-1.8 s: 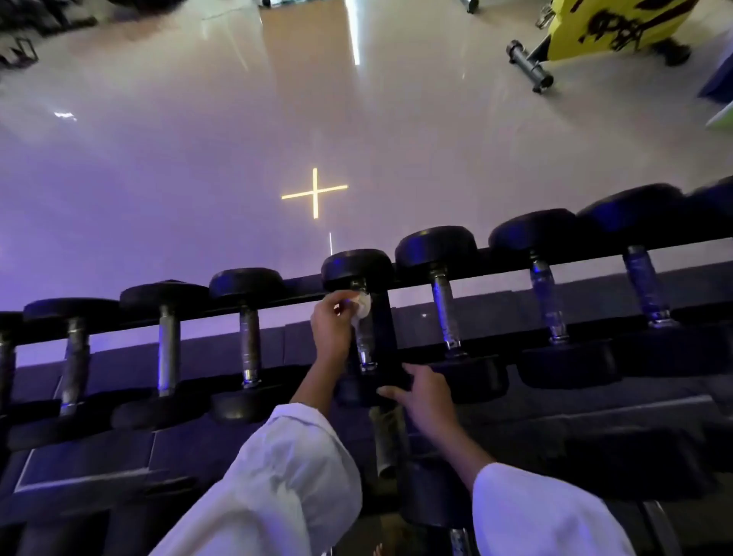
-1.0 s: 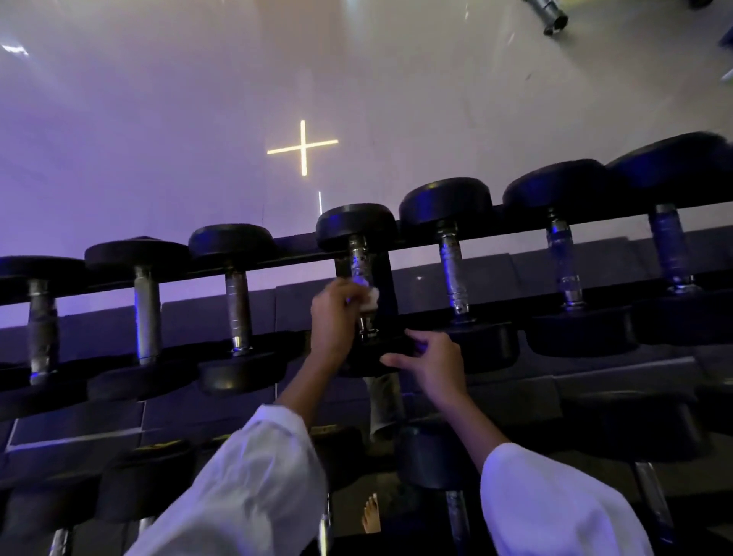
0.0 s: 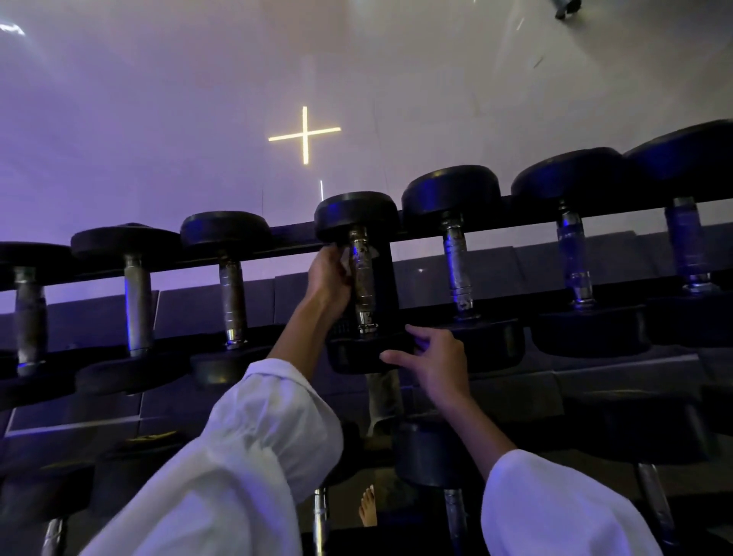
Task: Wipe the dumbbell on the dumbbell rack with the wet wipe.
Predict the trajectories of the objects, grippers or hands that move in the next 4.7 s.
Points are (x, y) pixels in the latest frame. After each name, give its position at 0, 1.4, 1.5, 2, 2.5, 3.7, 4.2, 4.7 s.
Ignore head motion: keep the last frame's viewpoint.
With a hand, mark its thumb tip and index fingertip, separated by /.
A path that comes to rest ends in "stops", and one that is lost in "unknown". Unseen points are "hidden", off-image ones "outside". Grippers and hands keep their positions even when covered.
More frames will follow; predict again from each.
white wet wipe: (346, 261) (372, 259) (375, 293) (345, 276) hidden (309, 270) (318, 255) (351, 314)
small black dumbbell with chrome handle: (363, 282) (363, 282) (363, 282) (332, 286) (316, 289) (317, 285) (337, 283) (355, 282)
left hand: (343, 248)/(358, 250) (372, 284)/(375, 272) (364, 312)/(372, 302) (329, 283)/(344, 277) (313, 283)/(332, 274) (307, 269)/(303, 265) (320, 249)/(325, 253) (346, 326)/(345, 315)
right hand: (377, 356)/(405, 323) (374, 356)/(404, 324) (371, 355)/(402, 321) (330, 366)/(356, 342) (303, 366)/(361, 329) (313, 369)/(362, 326) (365, 363)/(377, 329) (355, 359)/(398, 326)

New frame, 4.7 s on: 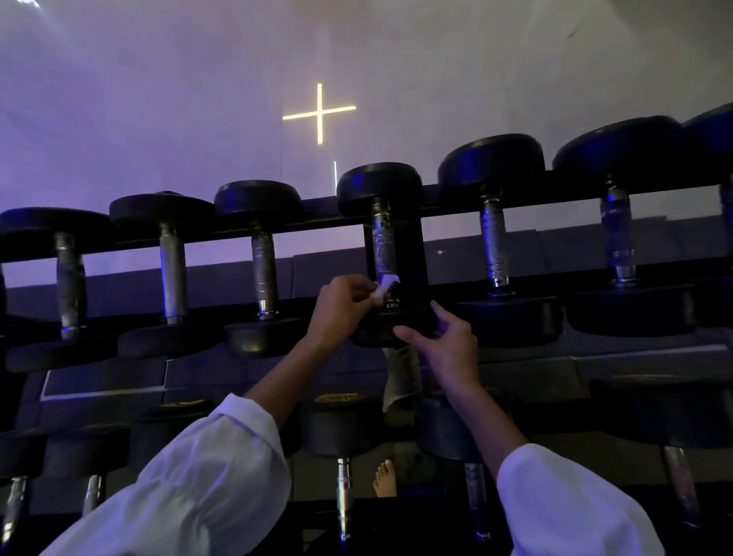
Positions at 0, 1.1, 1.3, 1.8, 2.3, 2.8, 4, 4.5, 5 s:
white wet wipe: (385, 288) (392, 300) (364, 271) (392, 217) (378, 218) (401, 221) (390, 254) (408, 318) (500, 330)
left hand: (380, 299)/(378, 288) (370, 299)/(382, 296) (359, 280)/(363, 272) (406, 214)/(396, 215) (376, 222)/(376, 223) (403, 230)/(403, 216) (392, 243)/(389, 238) (408, 305)/(414, 304) (498, 315)/(504, 315)
right hand: (390, 331)/(431, 301) (403, 331)/(433, 301) (404, 332)/(434, 301) (400, 333)/(431, 301) (401, 332)/(432, 300) (402, 332)/(431, 300) (409, 333)/(433, 303) (429, 353)/(430, 338) (561, 351)/(541, 339)

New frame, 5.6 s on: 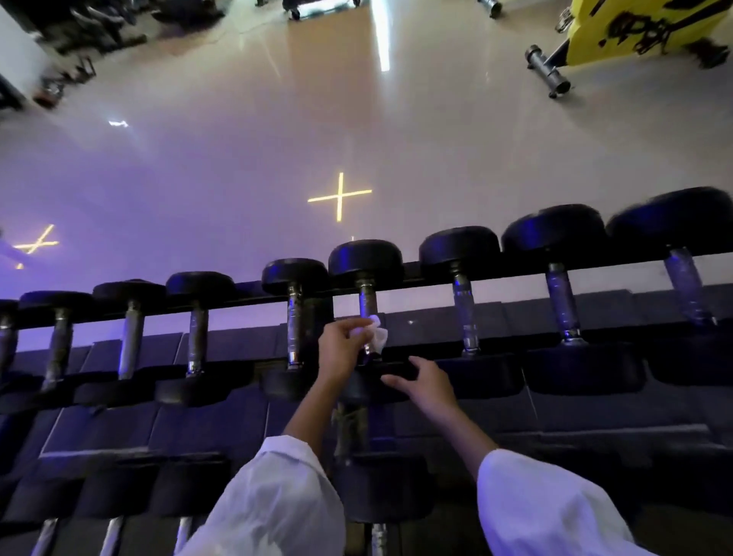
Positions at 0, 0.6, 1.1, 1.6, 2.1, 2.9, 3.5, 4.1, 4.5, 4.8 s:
white wet wipe: (374, 335) (367, 309) (359, 293) (359, 311) (376, 331) (377, 326) (378, 305) (380, 306) (360, 328) (356, 309)
left hand: (373, 332)/(374, 322) (357, 311)/(364, 301) (367, 296)/(362, 294) (368, 295)/(377, 299) (354, 313)/(377, 320) (372, 334)/(384, 326) (379, 326)/(382, 320) (380, 322)/(385, 316) (362, 334)/(365, 329) (357, 322)/(365, 321)

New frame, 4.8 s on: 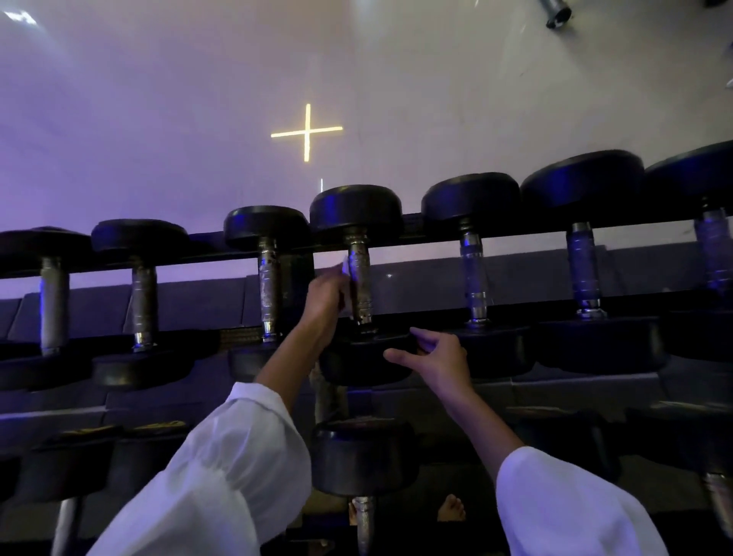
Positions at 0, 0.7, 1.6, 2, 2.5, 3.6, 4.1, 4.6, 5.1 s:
white wet wipe: (346, 273) (377, 287) (364, 321) (387, 321) hidden (348, 314) (344, 247) (337, 245) (375, 242)
left hand: (346, 288)/(357, 287) (343, 260)/(369, 270) (352, 321)/(360, 314) (384, 318)/(382, 315) (385, 312)/(384, 304) (358, 318)/(353, 323) (348, 250)/(347, 247) (343, 249)/(344, 247) (371, 257)/(372, 248)

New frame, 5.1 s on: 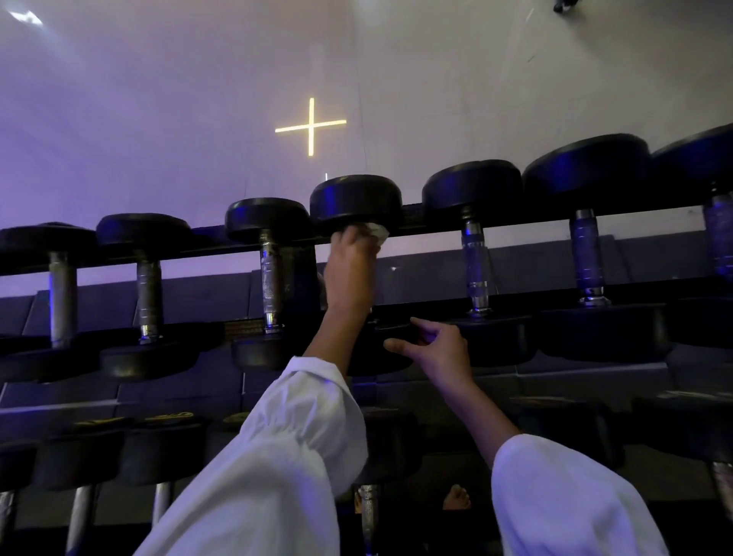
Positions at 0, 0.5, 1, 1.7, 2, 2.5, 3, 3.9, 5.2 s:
white wet wipe: (376, 233) (339, 235) (359, 245) (427, 348) (484, 346) (508, 344) (489, 244) (482, 242) hidden
left hand: (372, 248)/(372, 239) (340, 242)/(343, 243) (357, 247)/(360, 248) (423, 331)/(425, 331) (476, 330)/(479, 329) (494, 332)/(506, 339) (495, 248)/(495, 247) (485, 251)/(485, 248) (457, 254)/(479, 264)
right hand: (383, 344)/(411, 316) (384, 343)/(411, 314) (384, 344)/(410, 319) (489, 406)/(484, 397) (556, 389)/(543, 379) (581, 340)/(564, 343) (509, 328)/(529, 321) (510, 331)/(527, 319) (516, 329)/(533, 312)

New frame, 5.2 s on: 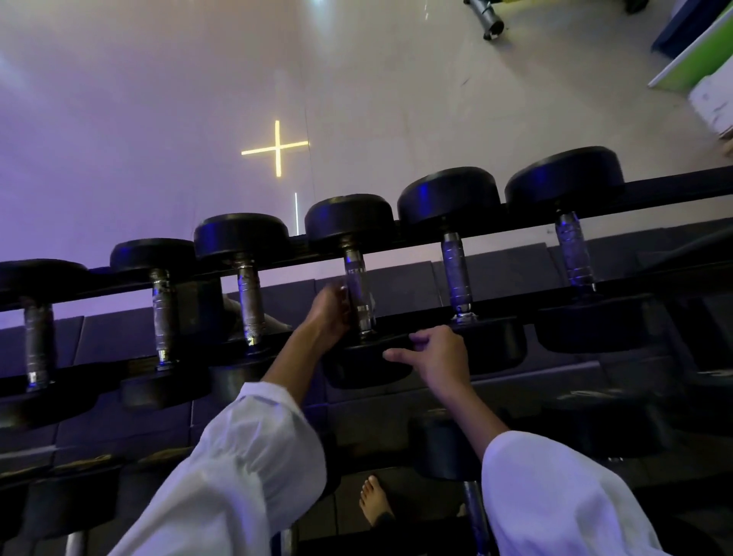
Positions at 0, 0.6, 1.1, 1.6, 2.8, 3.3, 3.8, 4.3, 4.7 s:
white wet wipe: hidden (347, 271) (367, 278) (365, 265) (356, 322) (375, 326) (355, 325) (349, 324) (328, 259)
left hand: (343, 280)/(363, 288) (351, 273)/(352, 265) (369, 308)/(373, 298) (363, 288)/(368, 276) (357, 329)/(354, 325) (374, 332)/(372, 332) (350, 333)/(357, 331) (350, 332)/(351, 333) (331, 268)/(327, 263)

